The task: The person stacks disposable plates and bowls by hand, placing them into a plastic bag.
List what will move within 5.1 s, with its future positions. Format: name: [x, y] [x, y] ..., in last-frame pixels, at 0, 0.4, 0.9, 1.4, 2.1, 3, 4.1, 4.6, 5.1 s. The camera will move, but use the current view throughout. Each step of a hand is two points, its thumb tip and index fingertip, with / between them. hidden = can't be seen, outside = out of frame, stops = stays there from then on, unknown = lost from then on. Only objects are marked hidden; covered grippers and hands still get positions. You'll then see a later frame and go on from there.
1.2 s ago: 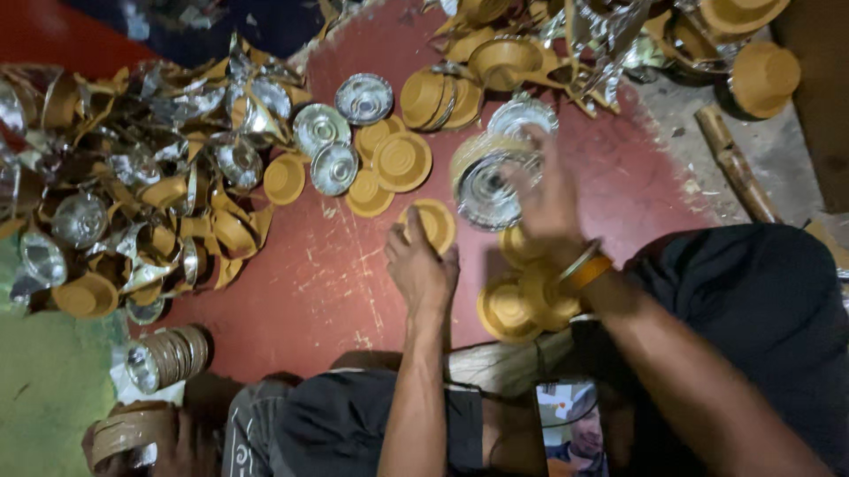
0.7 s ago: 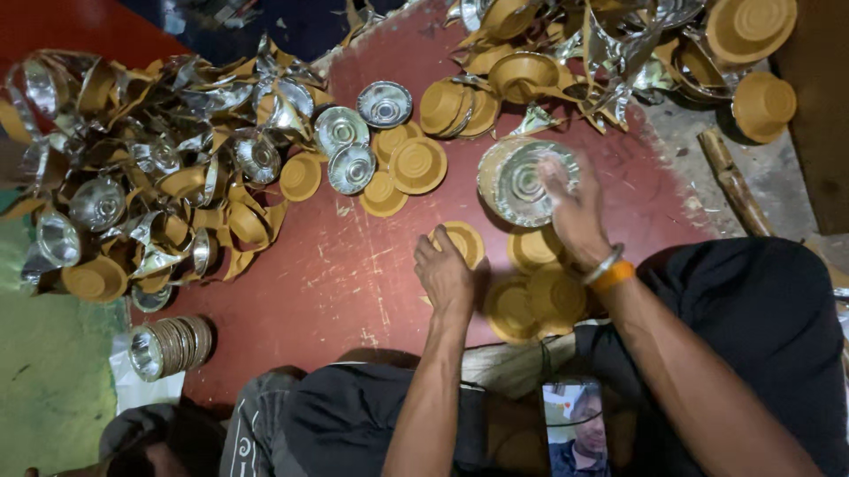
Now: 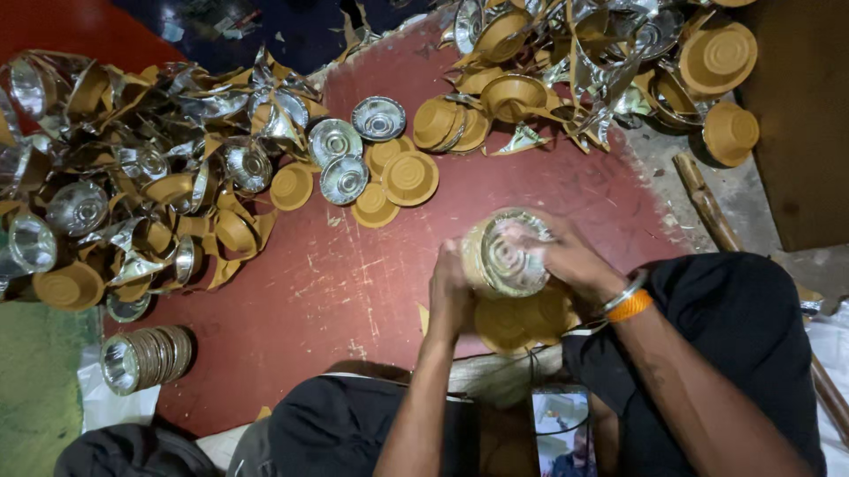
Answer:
stack of foil-lined paper bowls: [507, 253] [532, 223] [529, 226] [534, 216] [519, 220] [499, 247] [504, 269] [512, 271] [503, 266]
brown paper bowl: [507, 322] [510, 329] [518, 320] [488, 294] hidden hidden hidden hidden hidden
brown paper bowl: [524, 259] [524, 259] [524, 259] [524, 259] [479, 262] hidden hidden hidden hidden
left hand: [449, 245]/[483, 244] [530, 324]/[510, 287] [517, 348]/[522, 292] [510, 318]/[485, 270] [490, 287]/[445, 236] [441, 239]/[473, 216] [500, 264]/[466, 238] [505, 273]/[477, 246] [496, 265]/[472, 241]
right hand: [517, 237]/[505, 214] [548, 209]/[545, 190] [539, 209]/[538, 191] [549, 203]/[555, 190] [545, 209]/[534, 204] [527, 226]/[506, 218] [572, 382]/[561, 329] [583, 406]/[556, 378] [571, 401]/[558, 371]

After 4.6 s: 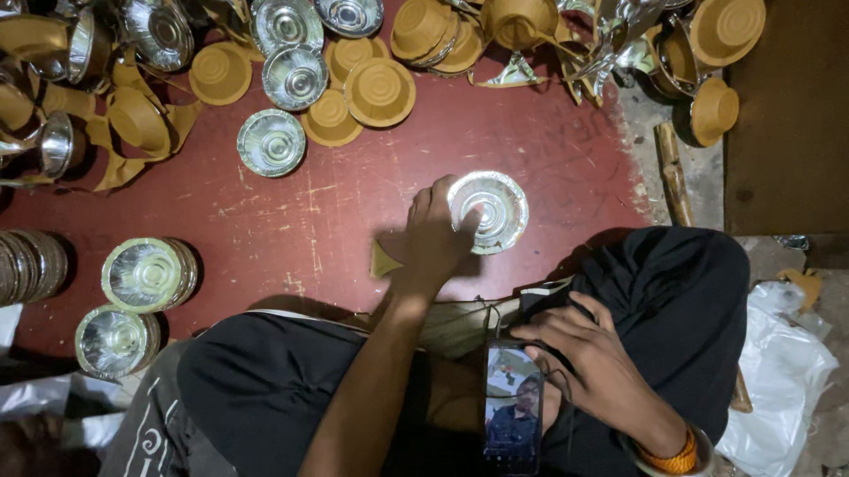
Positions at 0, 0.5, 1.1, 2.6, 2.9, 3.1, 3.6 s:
left hand: [477, 213]/[452, 178] [479, 201]/[457, 168] [380, 291]/[403, 294] outside [46, 378]/[2, 370] [96, 413]/[85, 408] outside
right hand: [535, 362]/[514, 331] [526, 357]/[518, 325] [523, 357]/[519, 321] [532, 353]/[529, 312] [536, 352]/[527, 312] [527, 349]/[524, 310] [524, 347]/[517, 306]

